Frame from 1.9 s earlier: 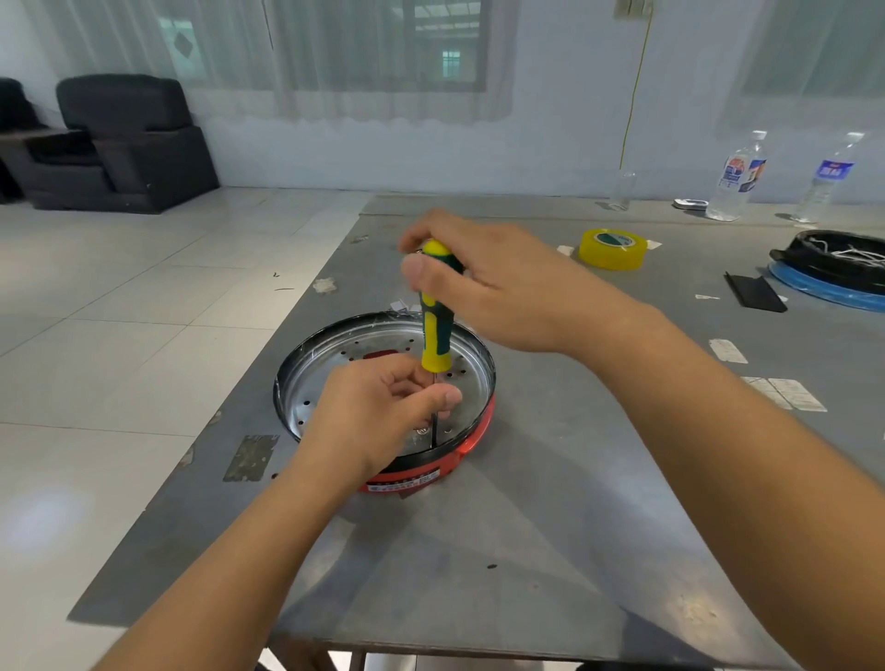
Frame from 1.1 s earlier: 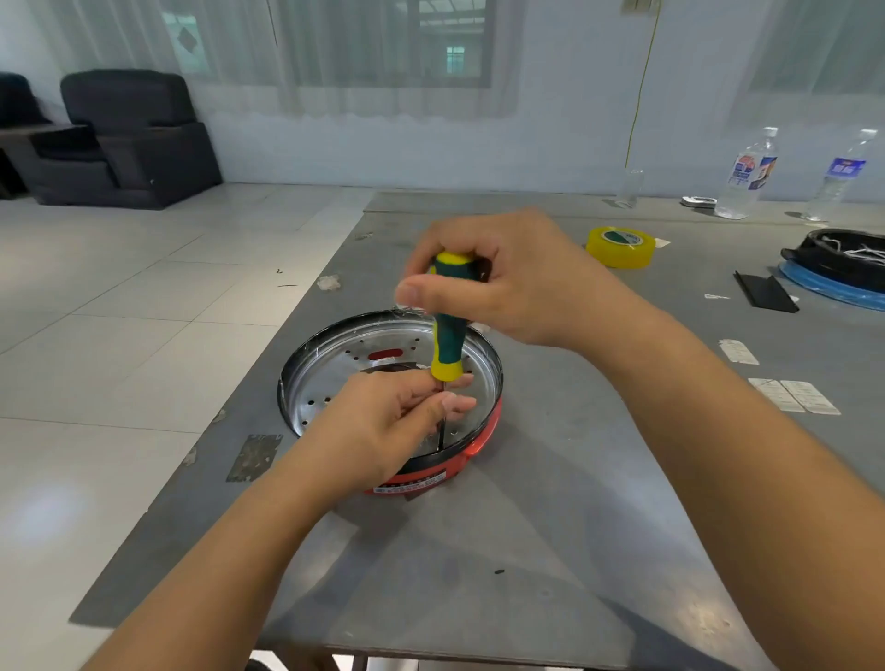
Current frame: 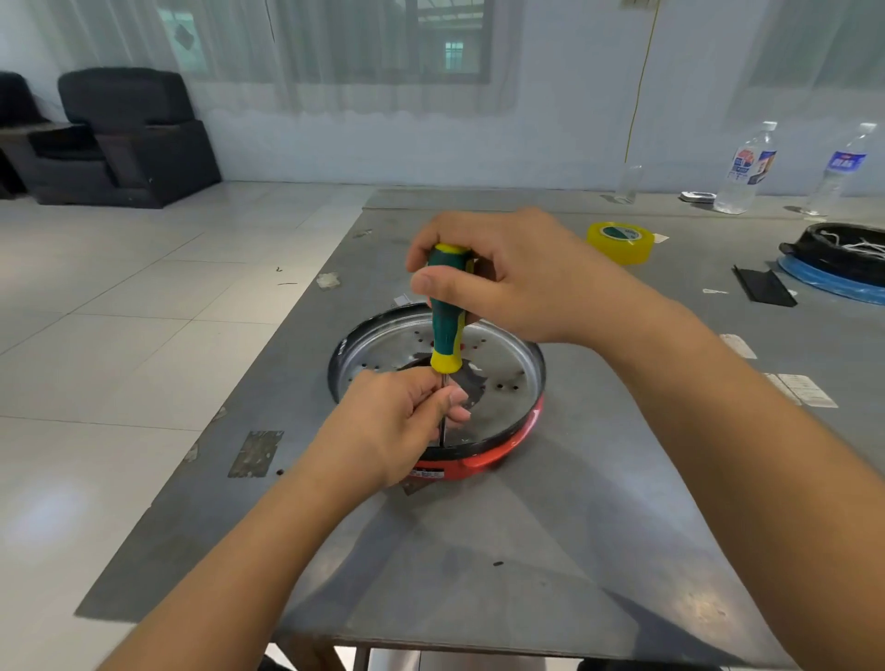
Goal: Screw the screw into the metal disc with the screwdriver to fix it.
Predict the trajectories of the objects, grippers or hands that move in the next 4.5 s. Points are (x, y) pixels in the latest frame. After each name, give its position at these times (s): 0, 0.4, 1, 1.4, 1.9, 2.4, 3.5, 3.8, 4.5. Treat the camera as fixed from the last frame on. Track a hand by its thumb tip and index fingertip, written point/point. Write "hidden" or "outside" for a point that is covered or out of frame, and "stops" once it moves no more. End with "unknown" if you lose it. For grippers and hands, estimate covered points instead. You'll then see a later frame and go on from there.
yellow and green screwdriver: (447, 347) (454, 346) (455, 348) (455, 345) (605, 273) (591, 381) (586, 388) stops
metal disc with black rim and red base: (437, 389) (447, 388) (441, 387) (440, 386) (441, 383) (442, 379) (410, 383) (415, 376) (415, 373)
left hand: (456, 388)/(465, 399) (458, 481)/(458, 394) (454, 462)/(460, 390) (452, 464)/(458, 394) (477, 470)/(448, 401) (521, 456)/(470, 393) (368, 463)/(434, 427) (458, 461)/(443, 393) (446, 450)/(422, 410)
right hand: (416, 271)/(414, 269) (437, 274)/(421, 262) (438, 299)/(435, 265) (437, 309)/(429, 258) (627, 246)/(656, 230) (590, 392)/(604, 369) (491, 437)/(488, 383) (477, 443)/(499, 404) (465, 440)/(482, 412)

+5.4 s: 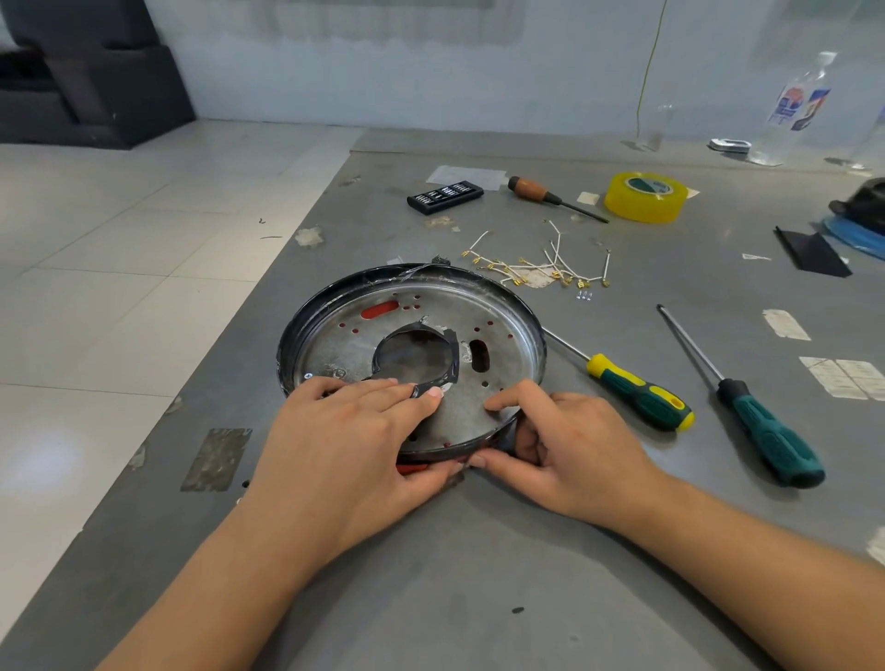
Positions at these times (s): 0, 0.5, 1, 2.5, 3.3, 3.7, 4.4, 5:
yellow and green screwdriver: (611, 375) (611, 375) (611, 375) (611, 375) (597, 362) (593, 308) (530, 321) (529, 321)
small silver screw: hidden hidden (580, 294) (472, 351) hidden hidden (424, 315) (428, 328)
left hand: (453, 460)/(422, 411) (453, 465)/(421, 419) (454, 464)/(422, 413) (466, 357)/(470, 347) (449, 354)/(451, 349) (427, 328)/(439, 328) (414, 324)/(418, 315) (419, 335)/(419, 328)
right hand: (473, 461)/(490, 410) (600, 288)/(604, 285) (581, 294)/(588, 294) (476, 343)/(476, 299) (574, 380)/(591, 363) (578, 311)/(577, 288) (545, 332)/(518, 310) (546, 325)/(518, 307)

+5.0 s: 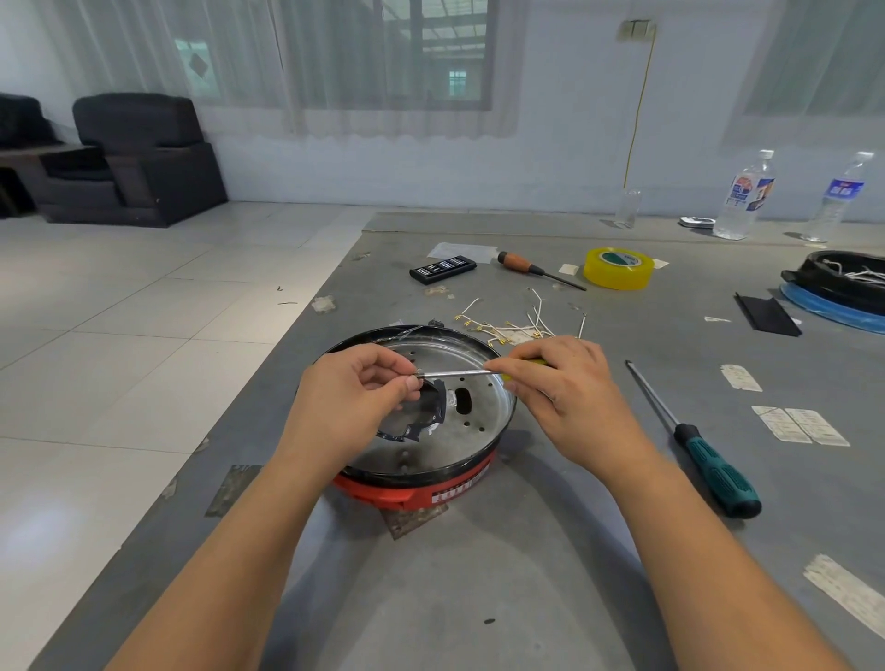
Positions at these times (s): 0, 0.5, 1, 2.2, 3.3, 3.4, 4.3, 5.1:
yellow and green screwdriver: (501, 371) (494, 373) (471, 344) (446, 327) (441, 334) (442, 335) (435, 339) (441, 349)
small silver screw: (418, 376) (392, 386) hidden (415, 447) (431, 452) (432, 453) (430, 452) hidden
left hand: (410, 382)/(410, 376) (430, 393)/(431, 361) (432, 379)/(439, 387) (407, 497)/(389, 464) (409, 473)/(394, 465) (406, 469)/(390, 467) (410, 470)/(389, 468) (415, 477)/(387, 470)
right hand: (513, 374)/(492, 360) (501, 381)/(480, 366) (478, 356)/(470, 311) (441, 299)/(472, 222) (436, 311)/(455, 221) (436, 310)/(455, 222) (429, 315)/(447, 225) (434, 286)/(459, 256)

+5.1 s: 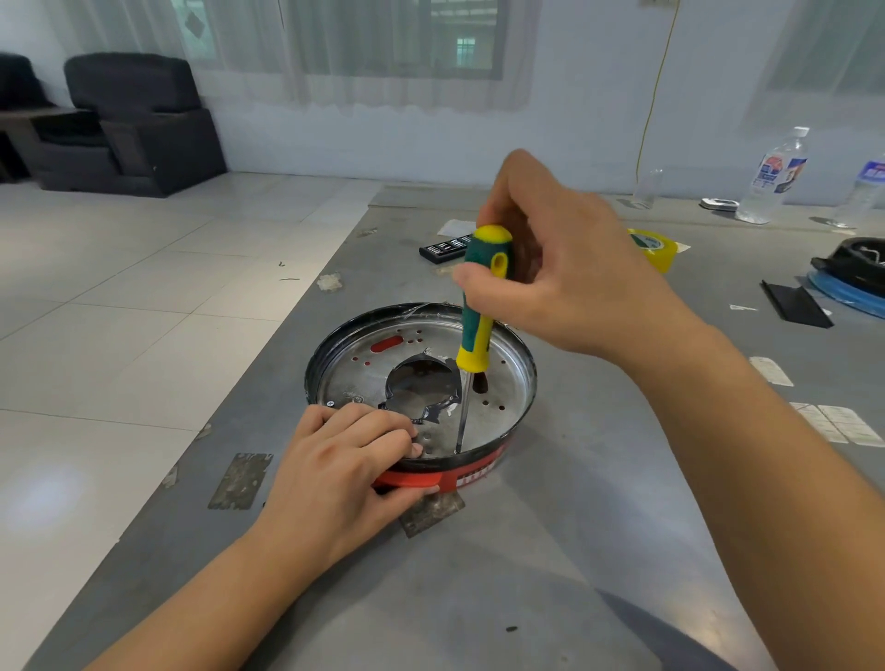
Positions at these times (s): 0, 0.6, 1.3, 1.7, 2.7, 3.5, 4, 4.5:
yellow and green screwdriver: (476, 342) (476, 352) (474, 353) (471, 348) (472, 353) (476, 348) (471, 351) (453, 351)
right hand: (464, 267)/(494, 234) (426, 262)/(458, 286) (467, 280)/(418, 272) (469, 276)/(420, 249) (454, 272)/(433, 273) (467, 256)/(442, 258) (443, 264)/(462, 269) (407, 273)/(424, 266)

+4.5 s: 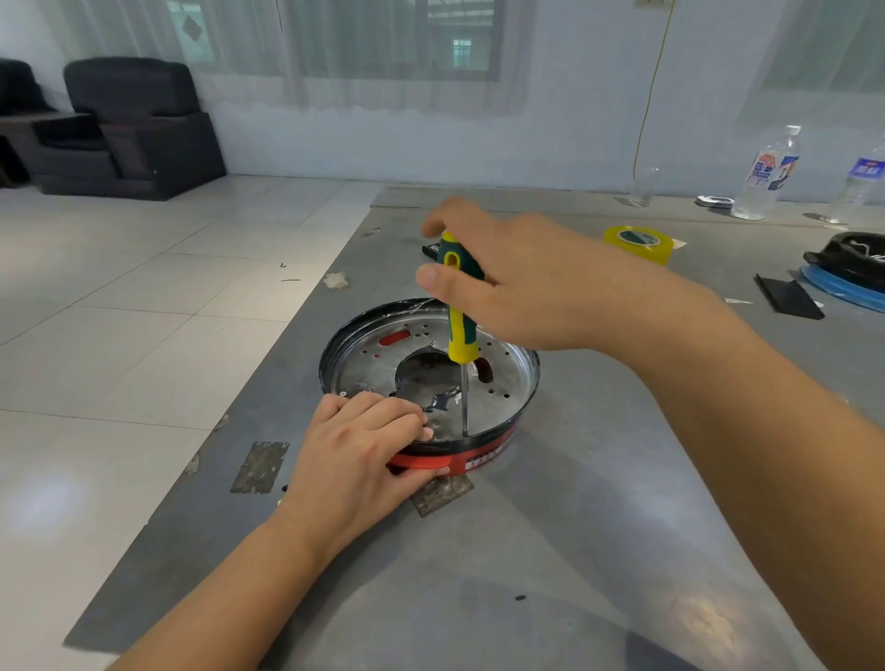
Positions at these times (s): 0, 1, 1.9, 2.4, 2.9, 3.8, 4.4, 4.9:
yellow and green screwdriver: (463, 338) (519, 302) (527, 373) (564, 351) (537, 359) (541, 378) stops
metal disc with black rim and red base: (430, 382) (430, 384) (401, 384) (402, 382) (408, 408) stops
left hand: (440, 456)/(415, 446) (461, 473)/(418, 443) (389, 465)/(416, 429) (488, 442)/(452, 381) (432, 511)/(450, 423) (448, 496)/(458, 395) stops
right hand: (421, 265)/(435, 259) (518, 251)/(550, 240) (553, 398)/(527, 391) (528, 372)/(544, 389) (504, 378)/(517, 400) (514, 439)/(503, 419) stops

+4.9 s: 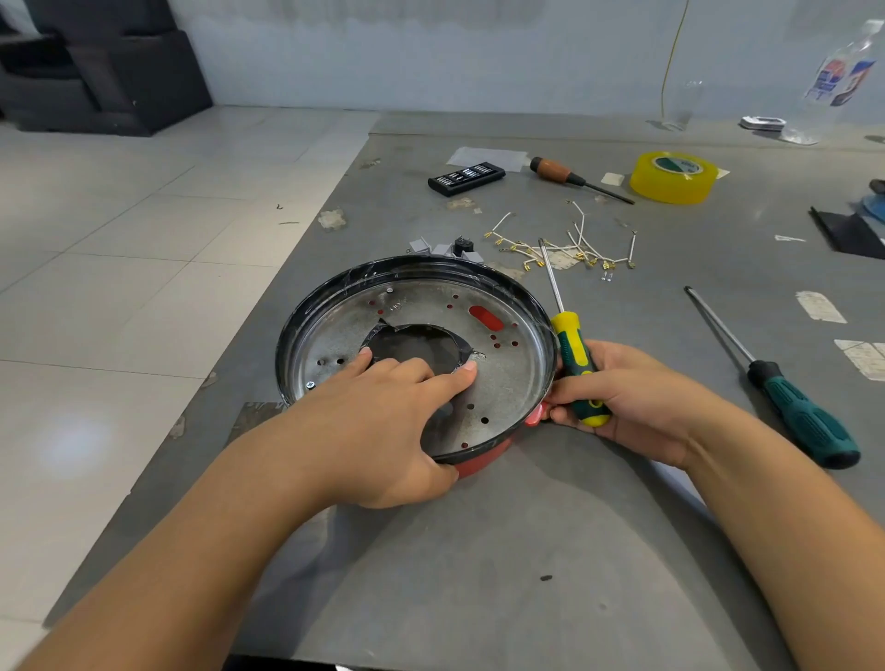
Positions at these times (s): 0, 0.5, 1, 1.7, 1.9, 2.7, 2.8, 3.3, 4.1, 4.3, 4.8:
yellow and green screwdriver: (567, 331) (659, 268) (636, 240) (602, 218) (533, 233) (482, 261) (481, 263) (566, 330) (563, 346) stops
small silver screw: hidden hidden hidden hidden hidden (467, 345) (467, 344) (450, 332) (426, 314) (426, 312) (430, 320)
left hand: (463, 460)/(474, 349) (459, 464)/(476, 353) (491, 497)/(477, 353) (470, 379)/(478, 370) (469, 382)/(473, 369) (461, 338)/(467, 345) (461, 340)/(463, 347) (420, 325)/(430, 327) (426, 314)/(437, 323) (427, 311)/(437, 325) (430, 320)/(431, 325)
right hand: (538, 400)/(529, 374) (605, 306)/(623, 309) (607, 273)/(625, 269) (536, 288)/(573, 275) (498, 307)/(527, 293) (473, 345)/(476, 316) (473, 345)/(477, 319) (560, 334)/(568, 334) (558, 350)/(564, 348) (558, 349)/(563, 348) (559, 360)/(559, 336)

